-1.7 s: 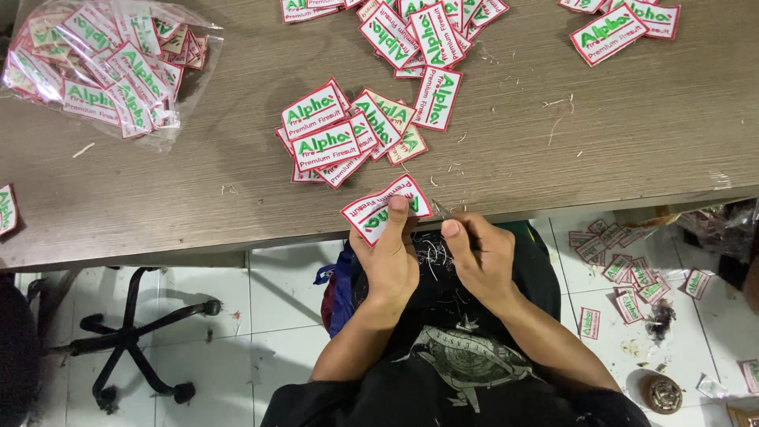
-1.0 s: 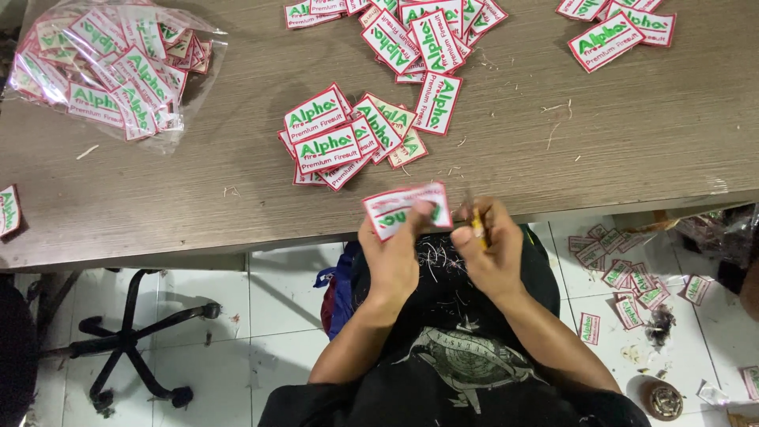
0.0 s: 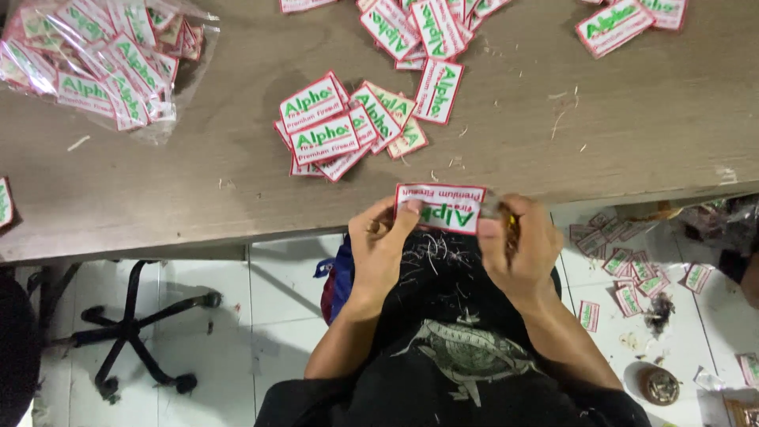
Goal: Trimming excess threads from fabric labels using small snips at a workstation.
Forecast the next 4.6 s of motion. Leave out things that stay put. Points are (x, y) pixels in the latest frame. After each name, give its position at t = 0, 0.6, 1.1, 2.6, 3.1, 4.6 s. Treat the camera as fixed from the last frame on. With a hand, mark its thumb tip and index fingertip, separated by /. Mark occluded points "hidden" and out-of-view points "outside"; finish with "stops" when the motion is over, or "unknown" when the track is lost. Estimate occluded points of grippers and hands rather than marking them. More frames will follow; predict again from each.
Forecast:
small yellow-handled thread snips: (506, 225) (466, 213) (461, 216) (511, 203) (498, 207) (518, 90)
red-bordered Alpha fabric label: (440, 208) (436, 209) (431, 217) (453, 208) (442, 214) (494, 52)
red-bordered Alpha fabric label: (324, 138) (324, 138) (324, 138) (324, 138) (324, 138) (336, 164)
left hand: (428, 200)/(427, 196) (425, 206)/(427, 205) (435, 214)/(432, 206) (369, 189)/(383, 169) (358, 172)/(383, 167) (359, 174)/(337, 149)
right hand: (484, 223)/(497, 208) (455, 215)/(472, 199) (451, 222)/(464, 207) (473, 197)/(477, 210) (460, 204)/(466, 217) (504, 84)/(501, 82)

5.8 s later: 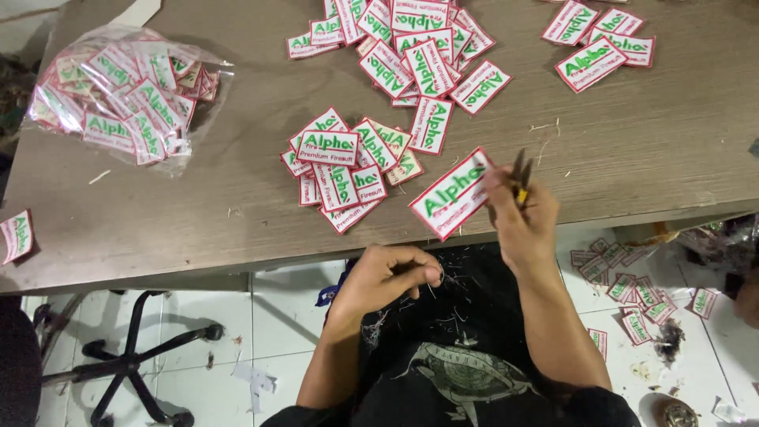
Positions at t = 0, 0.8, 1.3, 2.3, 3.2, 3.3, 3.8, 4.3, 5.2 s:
small yellow-handled thread snips: (521, 181) (510, 186) (517, 182) (451, 226) (478, 230) (472, 236) (469, 227) (464, 228) (456, 243)
red-bordered Alpha fabric label: (455, 193) (444, 194) (457, 176) (416, 240) (424, 253) (424, 251) (420, 245) stops
left hand: (437, 274)/(440, 273) (403, 223)/(400, 202) (341, 196)/(355, 194) (409, 235)/(405, 207) (422, 236)/(417, 205) (426, 240)/(422, 208) (408, 230)/(411, 217) (422, 234)/(420, 208) (413, 229)/(418, 223)
right hand: (491, 174)/(484, 190) (479, 177)/(473, 188) (487, 174)/(483, 181) (444, 234)/(457, 220) (439, 256)/(462, 208) (448, 233)/(460, 220) (456, 231)/(474, 217) (462, 235)/(472, 228) (448, 244)/(458, 237)

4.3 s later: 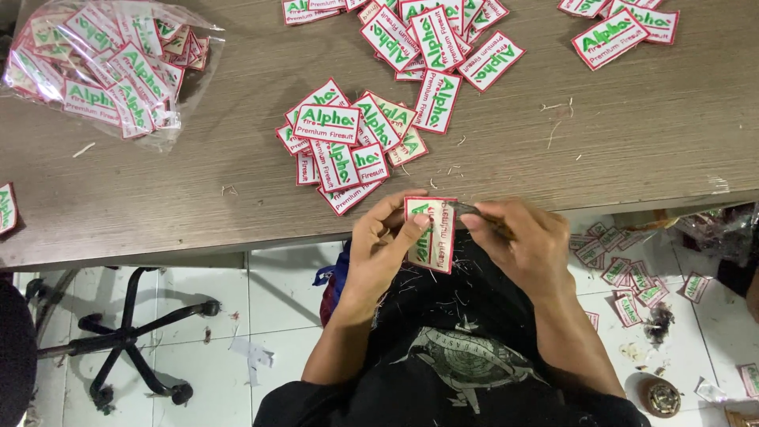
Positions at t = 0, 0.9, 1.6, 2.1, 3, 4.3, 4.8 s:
small yellow-handled thread snips: (472, 211) (463, 227) (464, 228) (470, 219) (470, 221) (498, 228) (478, 216)
red-bordered Alpha fabric label: (429, 234) (425, 233) (427, 230) (432, 238) (431, 242) (439, 246) (434, 242)
left hand: (428, 217)/(427, 190) (419, 212)/(424, 206) (415, 212)/(422, 211) (425, 217)/(429, 218) (425, 217)/(434, 237) (436, 224)/(438, 252) (435, 218)/(438, 240)
right hand: (470, 218)/(480, 212) (456, 228)/(466, 222) (466, 232)/(476, 226) (473, 225)/(483, 217) (470, 222)/(481, 206) (468, 220)/(468, 215) (475, 217)/(487, 202)

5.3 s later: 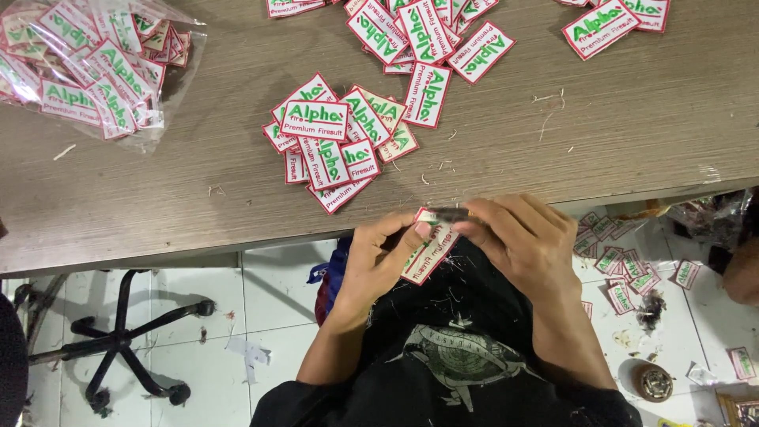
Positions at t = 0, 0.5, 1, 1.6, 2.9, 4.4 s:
small yellow-handled thread snips: (455, 215) (464, 222) (474, 233) (509, 206) (479, 210) (468, 227)
red-bordered Alpha fabric label: (428, 247) (429, 250) (430, 248) (428, 207) (404, 227) (400, 224)
left hand: (434, 221)/(429, 240) (431, 221)/(435, 244) (438, 236)/(437, 230) (394, 227)/(413, 178) (446, 229)/(438, 201) (446, 229)/(434, 231)
right hand: (459, 220)/(468, 209) (467, 223)/(474, 217) (451, 241)/(456, 226) (467, 200)/(465, 209) (454, 213)/(441, 213) (460, 218)/(467, 239)

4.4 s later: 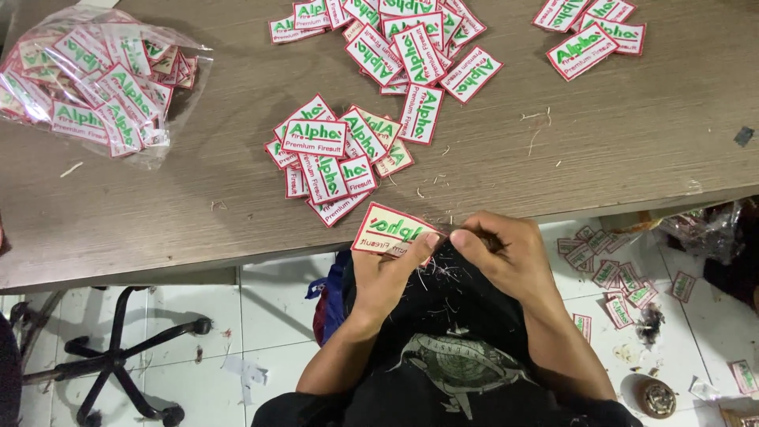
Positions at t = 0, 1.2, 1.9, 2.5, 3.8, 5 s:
small yellow-handled thread snips: (463, 236) (489, 218) (458, 224) (451, 238) (475, 221) (470, 221)
red-bordered Alpha fabric label: (397, 234) (428, 223) (434, 226) (439, 245) (433, 241) (426, 251)
left hand: (441, 238)/(430, 240) (408, 219)/(399, 200) (413, 229)/(412, 219) (418, 232)/(418, 223) (423, 231)/(424, 220) (434, 242)/(426, 226)
right hand: (455, 228)/(462, 248) (488, 224)/(484, 218) (446, 230)/(465, 218) (439, 244)/(457, 231) (480, 230)/(474, 224) (450, 228)/(472, 209)

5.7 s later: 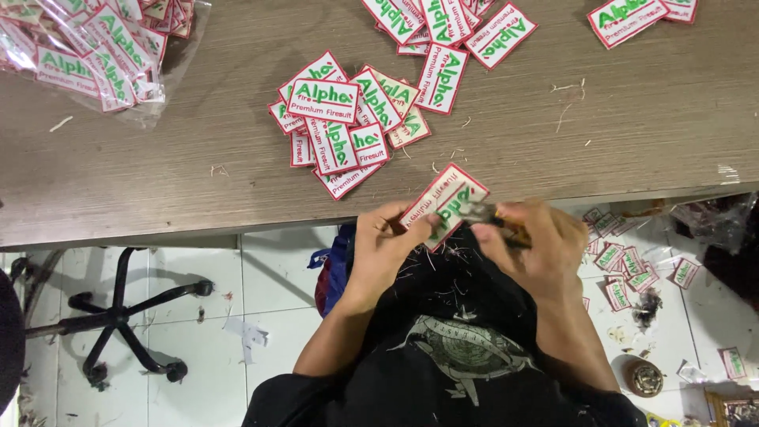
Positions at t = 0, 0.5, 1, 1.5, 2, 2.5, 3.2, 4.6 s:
small yellow-handled thread snips: (492, 218) (483, 229) (501, 227) (506, 218) (528, 194) (494, 218) (485, 218) (485, 226)
red-bordered Alpha fabric label: (444, 206) (446, 223) (448, 219) (452, 228) (473, 199) (454, 204) (459, 212) (459, 217)
left hand: (440, 220)/(433, 209) (434, 230)/(438, 225) (433, 225)/(435, 220) (410, 180)/(417, 180) (351, 171)/(350, 143) (426, 209)/(426, 194) (446, 225)/(440, 192) (441, 221)/(441, 192)
right hand: (479, 227)/(504, 215) (464, 228)/(487, 217) (479, 222)/(496, 212) (474, 217)/(480, 227) (498, 194)/(506, 207) (473, 224)/(502, 212) (465, 223)/(492, 209) (467, 228)/(489, 215)

